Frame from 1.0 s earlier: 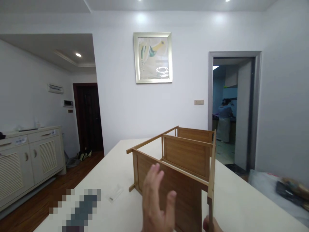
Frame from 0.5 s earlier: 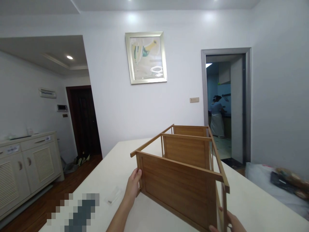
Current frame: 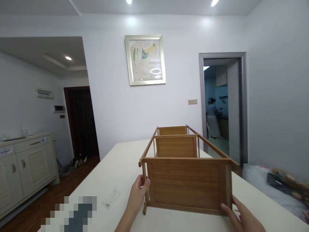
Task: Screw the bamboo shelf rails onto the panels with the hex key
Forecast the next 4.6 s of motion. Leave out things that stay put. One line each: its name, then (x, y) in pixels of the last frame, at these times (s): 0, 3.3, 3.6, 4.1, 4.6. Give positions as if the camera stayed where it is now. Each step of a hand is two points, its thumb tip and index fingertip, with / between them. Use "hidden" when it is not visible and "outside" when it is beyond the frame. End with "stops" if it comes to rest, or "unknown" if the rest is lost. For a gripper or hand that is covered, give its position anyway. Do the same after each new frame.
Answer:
bamboo shelf rack: (181, 162) (154, 160) (151, 163) stops
left hand: (149, 178)/(150, 178) (145, 177)/(145, 182) (142, 180)/(142, 184) (160, 190)/(160, 188) (199, 211)/(202, 215)
right hand: (225, 202)/(226, 194) (213, 215)/(209, 212) (211, 213)/(205, 209) (226, 226)/(214, 209) (219, 218)/(210, 209)

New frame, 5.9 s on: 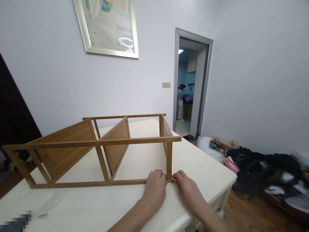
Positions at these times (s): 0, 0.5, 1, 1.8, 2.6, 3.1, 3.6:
metal hex key: hidden (189, 175) (182, 174) (188, 175) (177, 176) (174, 180) (173, 181)
left hand: (163, 180)/(166, 182) (163, 175)/(166, 178) (164, 174)/(166, 175) (155, 164)/(167, 169) (159, 163)/(168, 167) stops
right hand: (177, 179)/(172, 180) (185, 170)/(182, 165) (177, 172)/(174, 173) (182, 170)/(180, 166) (179, 182)/(177, 179) (178, 184)/(171, 179) (175, 184)/(169, 181)

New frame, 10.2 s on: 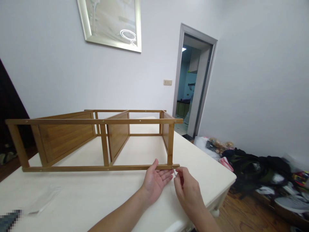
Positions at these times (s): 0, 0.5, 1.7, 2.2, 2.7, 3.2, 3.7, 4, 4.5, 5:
metal hex key: (175, 173) (175, 176) (173, 177) (173, 176) (174, 175) (174, 174) (174, 174) (174, 174) (173, 176) (176, 156)
right hand: (178, 174)/(175, 173) (179, 177)/(177, 177) (177, 183)/(171, 178) (176, 184)/(171, 179) (173, 178)/(173, 182) (173, 180)/(171, 178) (173, 180)/(171, 176) (173, 178)/(171, 178) (174, 181)/(172, 186) (170, 164)/(174, 158)

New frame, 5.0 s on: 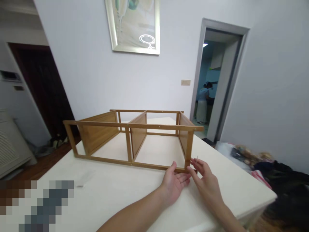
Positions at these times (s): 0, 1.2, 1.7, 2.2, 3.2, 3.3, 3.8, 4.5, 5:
bamboo shelf rack: (138, 135) (136, 138) (144, 138) (145, 139) (144, 140) stops
metal hex key: (197, 159) (197, 157) (203, 170) (205, 165) (211, 149) stops
left hand: (174, 161)/(183, 166) (180, 165)/(184, 174) (200, 152)/(207, 135) (198, 145)/(204, 136) (200, 143)/(204, 137) stops
right hand: (190, 167)/(194, 160) (190, 163)/(193, 160) (195, 178)/(198, 173) unknown

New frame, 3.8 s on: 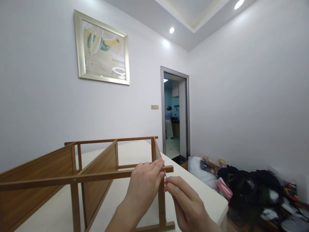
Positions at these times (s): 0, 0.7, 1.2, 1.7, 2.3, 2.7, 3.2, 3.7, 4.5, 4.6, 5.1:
right hand: (174, 193)/(162, 187) (178, 187)/(160, 190) (171, 191)/(162, 185) (168, 183)/(162, 181) (173, 189)/(169, 183) (171, 188)/(169, 193) (170, 187)/(163, 183) (170, 190)/(164, 183) (171, 182)/(166, 178) (172, 186)/(167, 182) (172, 190)/(166, 185)

